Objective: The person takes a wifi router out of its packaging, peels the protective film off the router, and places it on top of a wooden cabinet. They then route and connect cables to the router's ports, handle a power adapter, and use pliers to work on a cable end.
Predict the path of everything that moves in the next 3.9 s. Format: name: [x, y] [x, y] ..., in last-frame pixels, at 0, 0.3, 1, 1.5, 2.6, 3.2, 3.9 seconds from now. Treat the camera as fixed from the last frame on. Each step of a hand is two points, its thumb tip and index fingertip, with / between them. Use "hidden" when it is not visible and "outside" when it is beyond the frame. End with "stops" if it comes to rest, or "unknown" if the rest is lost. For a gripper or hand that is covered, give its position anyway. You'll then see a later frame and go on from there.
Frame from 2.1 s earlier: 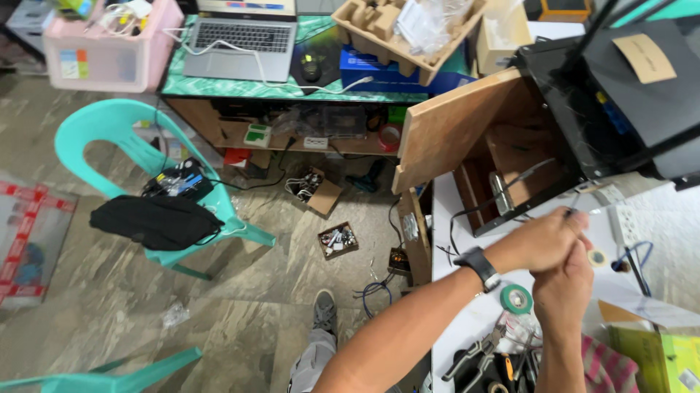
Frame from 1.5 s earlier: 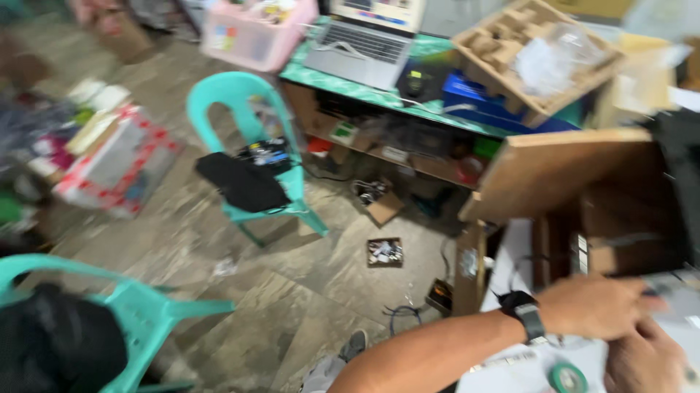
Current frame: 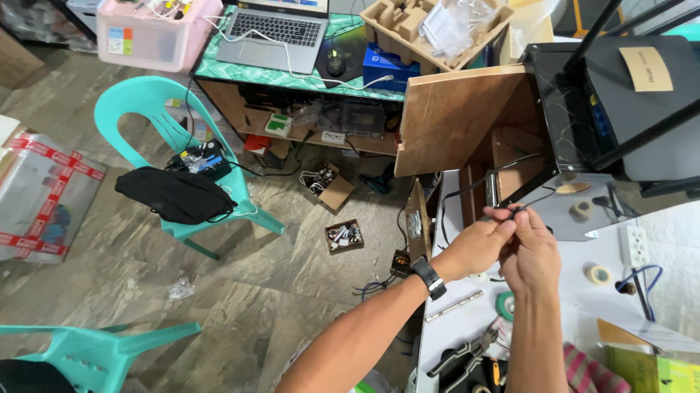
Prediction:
thin black cable bundle: [515, 212] [525, 218] [518, 220] [541, 236] [436, 222] hidden hidden
left hand: [510, 223]/[513, 234] [519, 226]/[511, 245] [509, 232]/[508, 225] [489, 236]/[486, 222] [304, 188]/[309, 188] [309, 191]/[311, 187] [316, 171]/[314, 157]
right hand: [524, 211]/[512, 208] [531, 218]/[522, 212] [532, 214]/[529, 210] [526, 226]/[561, 221] [323, 183]/[327, 179] [319, 181]/[326, 167] [325, 174]/[329, 159]

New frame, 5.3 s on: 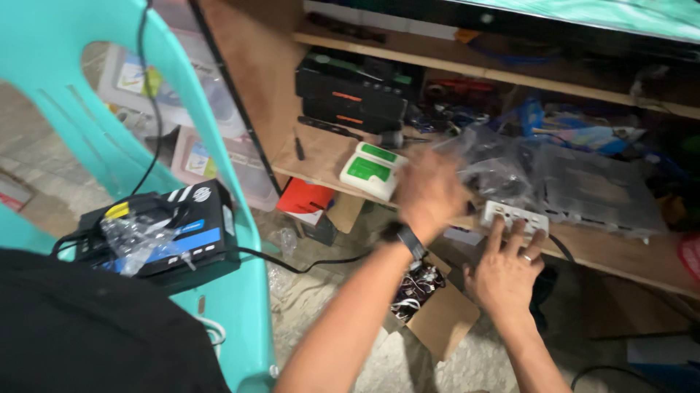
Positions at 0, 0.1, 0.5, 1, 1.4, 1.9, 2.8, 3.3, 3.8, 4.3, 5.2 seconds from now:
white cable tie: hidden hidden hidden hidden [414, 165] [407, 241] outside hidden hidden hidden hidden
green and white cable tester: [372, 170] [372, 170] [363, 168] [337, 163] [354, 163] stops
clear plastic bag: [481, 158] [470, 165] [470, 165] [465, 168] [472, 171] stops
left hand: [451, 188]/[452, 165] [413, 147]/[414, 127] [420, 183]/[415, 173] [402, 187]/[415, 162] [409, 226]/[430, 193] [396, 216]/[395, 204] [494, 314]/[491, 293] unknown
right hand: [466, 270]/[503, 217] [467, 266]/[502, 215] [470, 270]/[501, 216] [472, 274]/[503, 220] [476, 295]/[502, 228] [469, 293]/[500, 227] outside unknown

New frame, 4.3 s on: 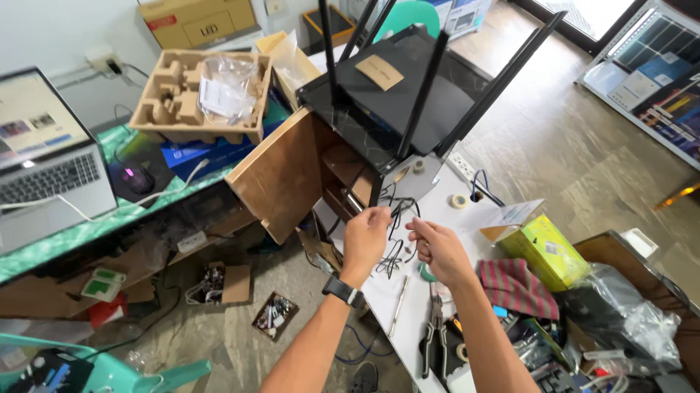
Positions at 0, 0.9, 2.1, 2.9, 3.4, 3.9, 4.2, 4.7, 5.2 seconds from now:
thin black cable bundle: [398, 224] [403, 215] [399, 212] [393, 201] [396, 191] [399, 195] [401, 197] [397, 189] [398, 184]
left hand: [385, 212]/[384, 215] [397, 184]/[410, 197] [397, 179]/[405, 203] [406, 188]/[415, 200] [412, 187]/[411, 200] [410, 187]/[424, 197] [412, 188]/[416, 200] [415, 184]/[417, 204] [409, 179]/[408, 209]
right hand: [419, 223]/[410, 231] [434, 231]/[431, 213] [420, 208]/[409, 213] [422, 210]/[423, 195] [428, 229]/[423, 222] [425, 184]/[425, 175] [438, 204]/[435, 193] [441, 178]/[434, 168] [446, 198]/[445, 212]

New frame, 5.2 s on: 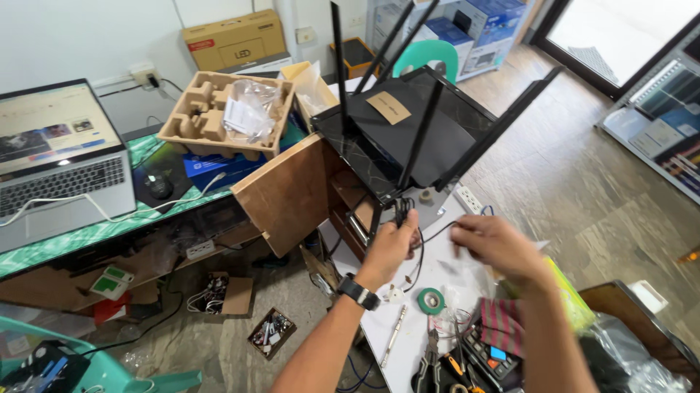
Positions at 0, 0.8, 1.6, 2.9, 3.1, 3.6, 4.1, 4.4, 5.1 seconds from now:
thin black cable bundle: [405, 214] [400, 219] [412, 223] [405, 220] [402, 219] [402, 228] [406, 232] stops
white cable tie: [446, 226] [418, 194] hidden hidden hidden [438, 219] hidden hidden hidden
left hand: [413, 211]/[410, 240] [404, 208]/[399, 235] [417, 231]/[414, 237] [397, 252]/[392, 228] [393, 245]/[391, 225] [394, 238]/[397, 233] [399, 236]/[400, 241] [404, 236]/[408, 246] [403, 234]/[421, 232]
right hand: [447, 232]/[446, 246] [454, 190]/[444, 198] [407, 226]/[416, 224] [402, 218]/[399, 225] [400, 224]/[401, 228] [425, 222]/[419, 215] [416, 221]/[418, 210] [420, 228]/[420, 219] [418, 234]/[414, 248]

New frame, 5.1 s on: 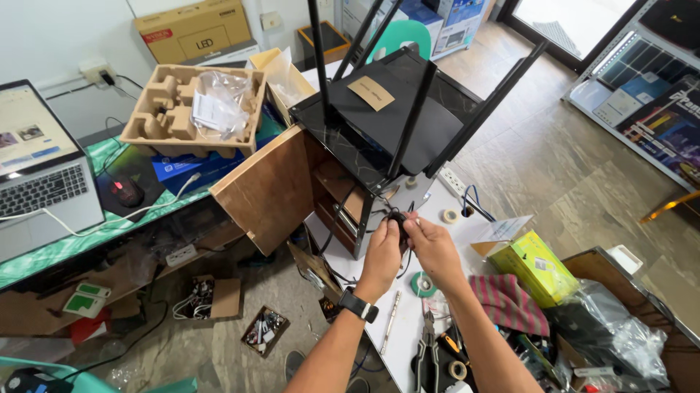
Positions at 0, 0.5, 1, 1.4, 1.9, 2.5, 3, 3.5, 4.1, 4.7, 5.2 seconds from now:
white cable tie: hidden hidden hidden [429, 234] [420, 260] hidden hidden hidden hidden hidden [385, 222]
left hand: [392, 221]/[410, 217] [388, 216]/[403, 226] [399, 220]/[411, 232] [401, 220]/[412, 230] [404, 214]/[406, 221] [370, 204]/[397, 236] [373, 213]/[394, 235] [378, 228]/[395, 244] [378, 227]/[387, 245] [383, 226]/[387, 246] [382, 224]/[386, 225]
right hand: [407, 220]/[404, 234] [408, 243]/[407, 244] [425, 234]/[420, 226] [427, 237]/[426, 233] [433, 273]/[435, 272] [399, 225]/[398, 226] [388, 222]/[387, 232] [389, 226]/[389, 234] [414, 229]/[403, 221] [397, 232]/[390, 229] [402, 245]/[407, 243]

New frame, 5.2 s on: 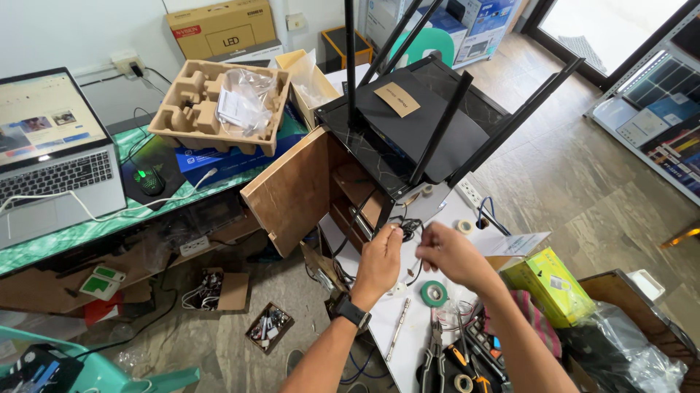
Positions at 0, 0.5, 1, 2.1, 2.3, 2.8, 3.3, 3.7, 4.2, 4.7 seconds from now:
white cable tie: [402, 228] [409, 235] [406, 237] [405, 232] [404, 232] [404, 237] [404, 241] [418, 254] [410, 248] [404, 244]
left hand: [399, 230]/[403, 231] [400, 230]/[403, 232] [402, 230]/[404, 229] [400, 228]/[402, 221] [402, 225]/[403, 222] [394, 230]/[393, 234] [395, 235]/[400, 238] [399, 237]/[398, 244] [398, 234]/[401, 245] [389, 228]/[395, 240]
right hand: [418, 253]/[423, 251] [416, 251]/[413, 242] [414, 241]/[415, 239] [409, 242]/[409, 239] [425, 261]/[425, 261] [422, 243]/[420, 243] [419, 258]/[415, 263] [441, 270]/[441, 270] [420, 255]/[435, 267] [421, 253]/[435, 273]

